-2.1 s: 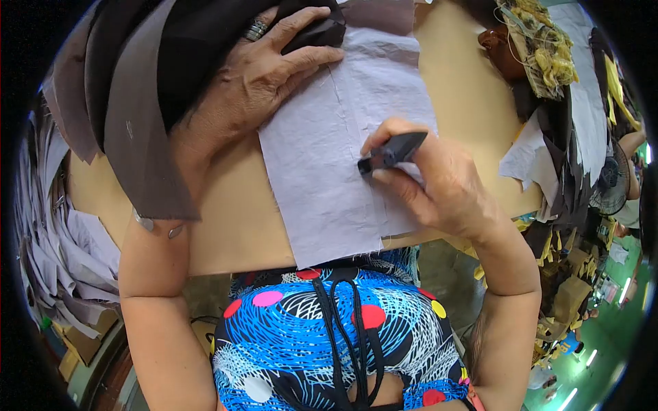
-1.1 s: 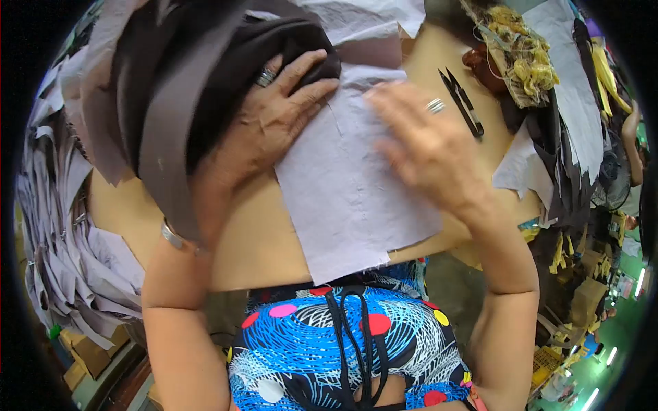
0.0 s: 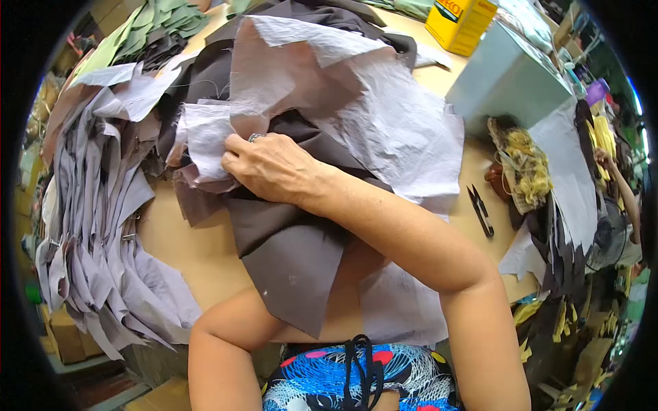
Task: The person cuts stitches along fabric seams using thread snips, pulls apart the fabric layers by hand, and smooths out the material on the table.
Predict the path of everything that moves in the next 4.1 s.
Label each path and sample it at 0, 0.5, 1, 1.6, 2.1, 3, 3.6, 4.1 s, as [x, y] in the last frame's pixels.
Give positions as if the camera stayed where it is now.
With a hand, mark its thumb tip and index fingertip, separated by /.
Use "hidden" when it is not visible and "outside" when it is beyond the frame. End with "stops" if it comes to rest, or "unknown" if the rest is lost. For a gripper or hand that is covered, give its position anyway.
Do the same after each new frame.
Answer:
sewn lavender and dark brown fabric piece: [339, 159] [324, 199] [335, 202] [351, 208] [358, 223] [336, 157] [362, 197] [306, 227]
left hand: [383, 253]/[394, 225] [379, 253]/[389, 230] [395, 248]/[403, 236] [286, 170]/[286, 150] [287, 161]/[284, 153] [433, 183]/[433, 196] [379, 214]/[378, 213] [277, 194]/[272, 188]
right hand: [238, 168]/[239, 162] [357, 147]/[352, 137] [410, 181]/[411, 177] [413, 197]/[416, 200] [413, 195]/[425, 169] [395, 362]/[375, 347] [420, 166]/[410, 153] [449, 172]/[431, 167]

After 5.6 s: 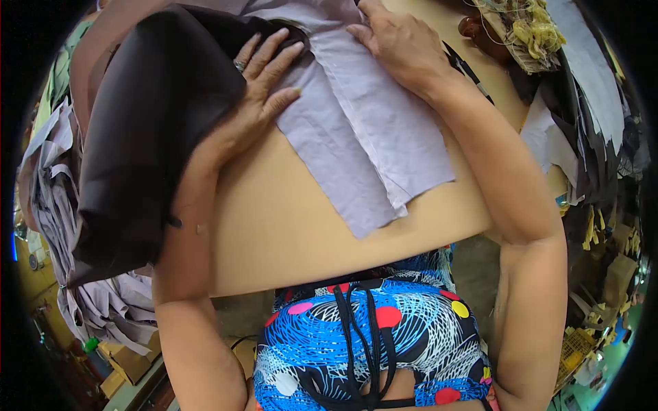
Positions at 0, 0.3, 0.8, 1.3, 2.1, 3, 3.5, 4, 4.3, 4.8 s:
sewn lavender and dark brown fabric piece: [272, 92] [285, 95] [296, 106] [304, 112] [321, 120] [321, 121] [324, 122] [324, 124] stops
left hand: [295, 91]/[300, 47] [337, 163]/[356, 140] [361, 197]/[381, 179] [367, 214]/[383, 200] [383, 216]/[386, 214] [374, 221]/[377, 223] [375, 224]/[378, 223] [382, 221]/[383, 222] [378, 223]/[380, 226] [383, 217]/[382, 217]
right hand: [362, 35]/[358, 1] [375, 99]/[364, 48] [427, 140]/[417, 94] [439, 153]/[423, 126] [409, 223]/[414, 206] [405, 213]/[408, 202] [410, 208]/[411, 199] [409, 216]/[407, 207] [413, 213]/[409, 206] [415, 211]/[413, 203]

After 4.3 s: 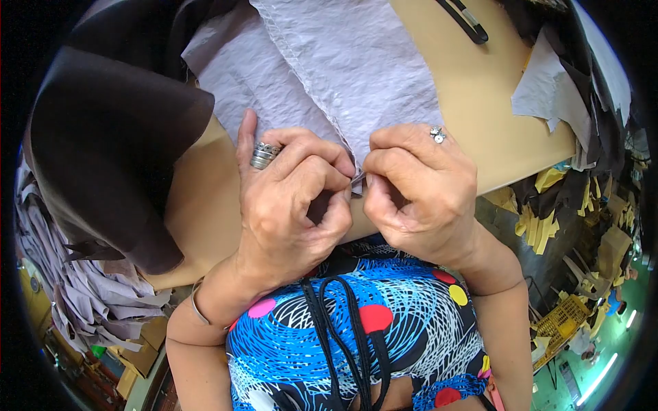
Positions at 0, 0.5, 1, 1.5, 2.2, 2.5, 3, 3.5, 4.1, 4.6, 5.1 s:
sewn lavender and dark brown fabric piece: [247, 72] [245, 75] [246, 75] [242, 79] [242, 81] [241, 82] [240, 83] [241, 84] [239, 87] [237, 88] [232, 82]
left hand: [335, 190]/[334, 195] [340, 182]/[336, 182] [338, 183]/[337, 185] [339, 184]/[335, 183] [337, 185]/[335, 184] [339, 176]/[333, 169] [335, 169]/[330, 165] [336, 168]/[332, 165] [339, 168]/[331, 165] [335, 228]/[360, 207] [309, 192]/[353, 162]
right hand: [382, 174]/[373, 166] [385, 171]/[379, 161] [379, 169]/[373, 159] [357, 167]/[369, 154] [367, 164]/[378, 157] [359, 160]/[369, 153] [354, 150]/[371, 143] [384, 104]/[399, 110] [355, 143]/[366, 138] [358, 144]/[371, 135] [381, 146]/[381, 121]

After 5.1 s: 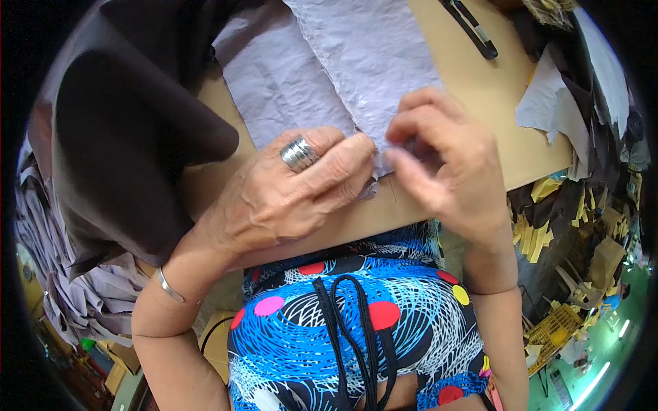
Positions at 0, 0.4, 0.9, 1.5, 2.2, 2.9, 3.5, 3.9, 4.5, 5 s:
black thread snips: [471, 26] [471, 26] [471, 26] [471, 26] [471, 26] [471, 26] [471, 26] [471, 26] [471, 26] [455, 6]
sewn lavender and dark brown fabric piece: [260, 74] [258, 61] [267, 61] [271, 67] [267, 69] [262, 72] [258, 66] [253, 54] [240, 56] [240, 57]
left hand: [326, 188]/[372, 161] [320, 187]/[359, 160] [334, 184]/[376, 160] [340, 175]/[373, 153] [337, 187]/[375, 166] [328, 208]/[381, 178] [331, 198]/[372, 156] [329, 173]/[365, 135] [322, 151]/[351, 127] [347, 182]/[388, 146]
right hand: [398, 148]/[401, 124] [416, 107]/[421, 49] [429, 95]/[413, 55] [378, 202]/[371, 182] [409, 186]/[404, 166] [433, 91]/[421, 44] [440, 89]/[426, 46] [432, 77]/[415, 23] [430, 69]/[414, 8] [457, 23]/outside

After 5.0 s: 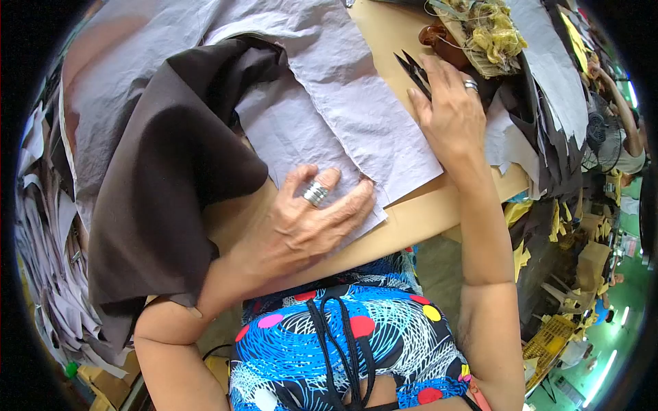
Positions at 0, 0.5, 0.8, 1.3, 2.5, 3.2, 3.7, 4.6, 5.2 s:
black thread snips: [416, 75] [447, 126] [405, 192] [385, 177] [351, 129] [360, 139] [349, 124] [307, 72] [310, 63]
sewn lavender and dark brown fabric piece: [252, 123] [250, 126] [257, 131] [256, 130] [257, 138] [260, 137] [257, 137] stops
left hand: [335, 226]/[365, 197] [351, 236]/[379, 208] [353, 239]/[379, 211] [352, 241]/[379, 214] [355, 247]/[380, 223] [358, 248]/[381, 225] [361, 247]/[378, 224] [359, 246]/[382, 218] [362, 242]/[380, 217]
right hand: [418, 90]/[422, 62] [435, 139]/[430, 116] [406, 203]/[396, 164] [397, 192]/[383, 152] [367, 141]/[347, 109] [377, 154]/[354, 119] [366, 137]/[354, 111] [324, 76]/[305, 58] [324, 72]/[307, 47]

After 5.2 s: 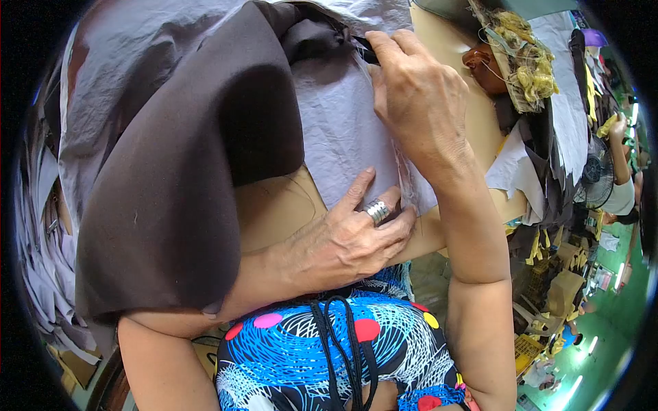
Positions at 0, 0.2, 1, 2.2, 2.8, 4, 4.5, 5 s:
black thread snips: [369, 53] [374, 58] [361, 58] [363, 52] [356, 51] [466, 82] stops
sewn lavender and dark brown fabric piece: [283, 113] [278, 114] [262, 98] [255, 104] [255, 103] [284, 104] [309, 108] [307, 110]
left hand: [381, 248]/[402, 224] [359, 192]/[384, 176] [338, 93]/[322, 44] [344, 97]/[320, 34] [346, 96]/[323, 32] [347, 175]/[373, 157] [348, 214]/[375, 201] [368, 217]/[391, 204]
right hand: [380, 67]/[370, 37] [373, 72]/[371, 43] [367, 73]/[371, 58] [360, 69]/[366, 47] [358, 67]/[361, 48] [402, 101]/[415, 52] [427, 142]/[433, 101] [427, 143]/[433, 107]

